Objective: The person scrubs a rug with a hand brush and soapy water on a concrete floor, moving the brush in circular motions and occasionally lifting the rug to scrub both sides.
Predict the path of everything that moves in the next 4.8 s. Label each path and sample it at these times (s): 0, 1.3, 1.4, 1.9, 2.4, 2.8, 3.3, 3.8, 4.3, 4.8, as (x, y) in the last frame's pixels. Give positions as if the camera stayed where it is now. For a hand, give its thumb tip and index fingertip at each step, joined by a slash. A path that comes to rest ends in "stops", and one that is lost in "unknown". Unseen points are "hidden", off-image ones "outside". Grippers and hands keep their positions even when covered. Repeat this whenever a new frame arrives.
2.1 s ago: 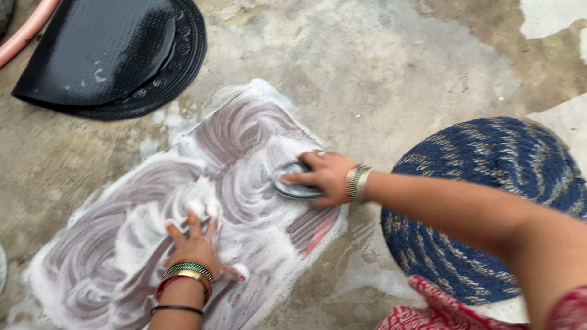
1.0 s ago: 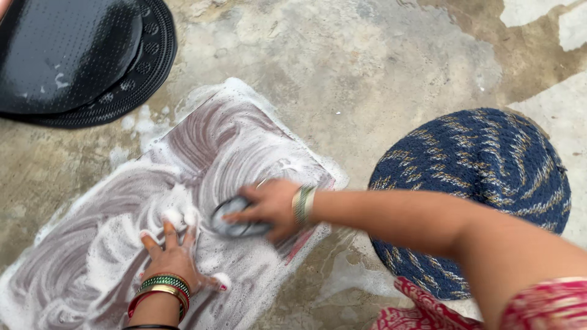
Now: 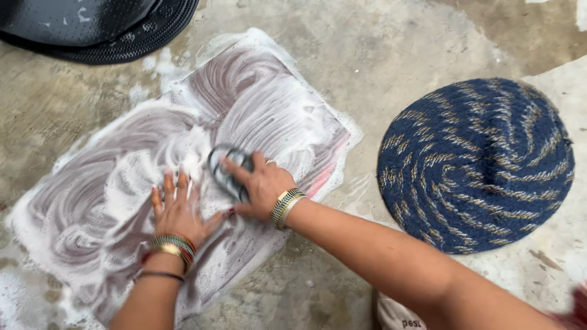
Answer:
oval grey scrub brush: (234, 173) (217, 201) (253, 146) (139, 261) (210, 198) (260, 147) (343, 62) (220, 143) (170, 144) (155, 109)
brown rectangular mat: (183, 183) (183, 183) (183, 183) (190, 190) (177, 182) (168, 77) (196, 159) (217, 154) (209, 151) (209, 151)
left hand: (228, 213)/(198, 177) (194, 224)/(176, 215) (180, 246)/(157, 240) (106, 254)/(50, 282) (70, 254)/(41, 256) (48, 257)/(52, 220) (154, 276)/(164, 264) (121, 238)/(109, 223) (147, 234)/(125, 230) (174, 231)/(128, 231)
right hand: (241, 210)/(225, 162) (238, 233)/(219, 192) (255, 182)/(263, 136) (157, 300)/(143, 246) (198, 231)/(235, 193) (207, 18)/(198, 13) (322, 82)/(353, 53) (219, 168)/(222, 131) (168, 176)/(183, 148) (141, 140)/(154, 110)

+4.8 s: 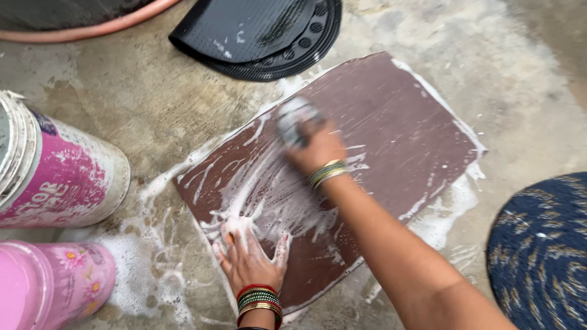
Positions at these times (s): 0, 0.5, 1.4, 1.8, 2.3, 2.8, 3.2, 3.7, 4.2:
oval grey scrub brush: (301, 124) (264, 124) (228, 194) (347, 151) (381, 151) (349, 167) (270, 238) (317, 202) (355, 211)
left hand: (283, 238)/(242, 226) (280, 237)/(241, 228) (285, 242)/(246, 217) (283, 230)/(245, 214) (279, 237)/(246, 216) (277, 236)/(249, 214) (233, 224)/(233, 206) (227, 228)/(228, 211) (258, 238)/(253, 218)
right hand: (282, 148)/(297, 125) (251, 148)/(264, 114) (229, 230)/(221, 187) (324, 174)/(345, 139) (354, 177)/(375, 144) (336, 202)/(350, 166) (275, 276)/(269, 229) (306, 229)/(315, 199) (347, 245)/(350, 198)

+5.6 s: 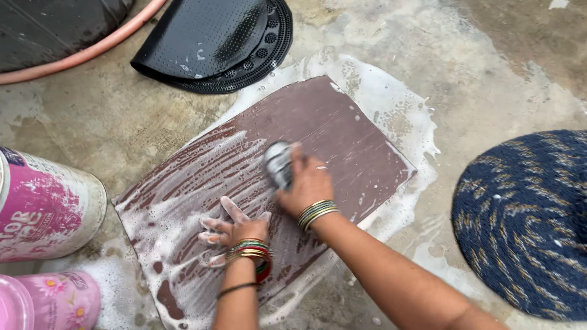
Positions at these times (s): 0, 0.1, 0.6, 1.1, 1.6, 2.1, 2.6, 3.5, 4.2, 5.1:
oval grey scrub brush: (281, 166) (258, 190) (247, 126) (211, 166) (241, 134) (229, 186) (251, 187) (282, 238) (359, 190) (348, 240)
left hand: (270, 218)/(219, 201) (281, 223)/(219, 199) (283, 227)/(217, 201) (285, 226)/(218, 200) (285, 236)/(217, 206) (284, 235)/(223, 210) (282, 233)/(219, 202) (277, 272)/(224, 233) (320, 277)/(278, 218) (333, 260)/(272, 209)
right hand: (278, 197)/(294, 146) (272, 210)/(267, 161) (233, 152)/(242, 125) (221, 192)/(202, 155) (228, 158)/(240, 124) (234, 205)/(230, 168) (251, 218)/(248, 177) (280, 267)/(283, 223) (356, 227)/(362, 173) (370, 263)/(334, 213)

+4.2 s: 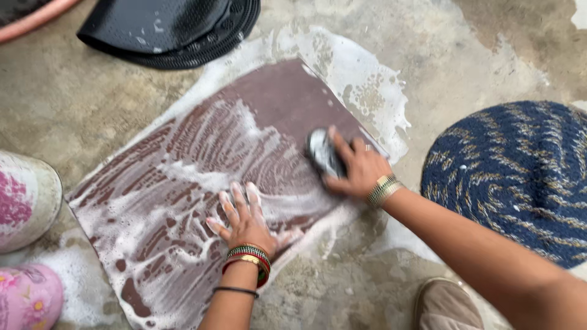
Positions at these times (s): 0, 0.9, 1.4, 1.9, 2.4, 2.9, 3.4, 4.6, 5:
oval grey scrub brush: (327, 154) (318, 204) (318, 190) (310, 198) (334, 192) (336, 188) (324, 180) (277, 135) (276, 134)
left hand: (292, 241)/(246, 188) (304, 224)/(240, 179) (306, 225)/(250, 176) (304, 224)/(248, 175) (306, 222)/(246, 176) (306, 215)/(243, 172) (304, 214)/(244, 173) (307, 199)/(262, 154) (309, 197)/(261, 157)
right hand: (325, 190)/(329, 136) (339, 223)/(302, 179) (333, 209)/(299, 169) (326, 215)/(294, 175) (346, 213)/(308, 177) (351, 210)/(313, 179) (338, 204)/(305, 166) (288, 160)/(263, 112) (282, 156)/(260, 111)

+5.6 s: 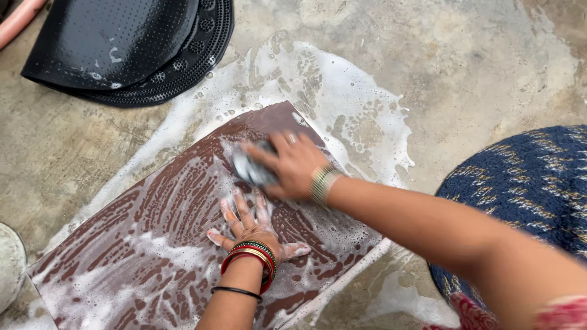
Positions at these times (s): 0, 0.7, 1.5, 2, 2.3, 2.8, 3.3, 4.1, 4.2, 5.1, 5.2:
oval grey scrub brush: (256, 164) (252, 102) (272, 178) (249, 163) (265, 122) (286, 199) (245, 204) (105, 260) (121, 254) outside outside
left hand: (309, 253)/(259, 197) (305, 252)/(254, 187) (308, 250)/(258, 193) (312, 250)/(262, 189) (316, 248)/(266, 183) (272, 235)/(271, 205) (249, 219)/(219, 189) (127, 273)/(16, 206) (129, 268)/(6, 185) unknown
right hand: (269, 192)/(246, 146) (251, 133)/(247, 83) (287, 195)/(257, 151) (259, 187)/(238, 137) (264, 147)/(265, 96) (286, 228)/(282, 175) (255, 218)/(259, 184) outside/(119, 227) outside/(63, 201) unknown

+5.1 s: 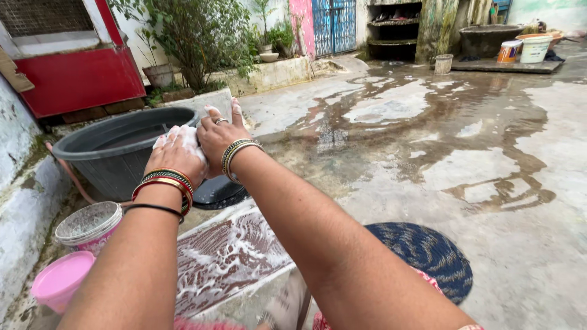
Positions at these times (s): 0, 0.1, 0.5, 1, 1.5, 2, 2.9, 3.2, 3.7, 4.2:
oval grey scrub brush: (185, 198) (183, 198) (175, 198) (191, 242) (196, 264) (209, 277) (199, 264) (204, 271) (175, 260) (165, 270)
brown rectangular mat: (218, 257) (218, 257) (218, 257) (218, 257) (218, 257) (218, 257) (190, 293) (187, 302) stops
left hand: (202, 153)/(193, 132) (199, 158)/(190, 136) (175, 207)/(167, 187) (189, 250)/(181, 233) (198, 274)/(186, 263) (206, 290)/(200, 278) outside outside (201, 329)/(175, 298) (201, 324)/(176, 296)
right hand: (211, 176)/(203, 129) (211, 181)/(203, 135) (189, 229)/(178, 190) (202, 261)/(193, 232) (197, 272)/(191, 255) (205, 291)/(204, 270) (198, 274)/(198, 251) (202, 283)/(203, 258) (170, 275)/(180, 245) (173, 286)/(171, 255)

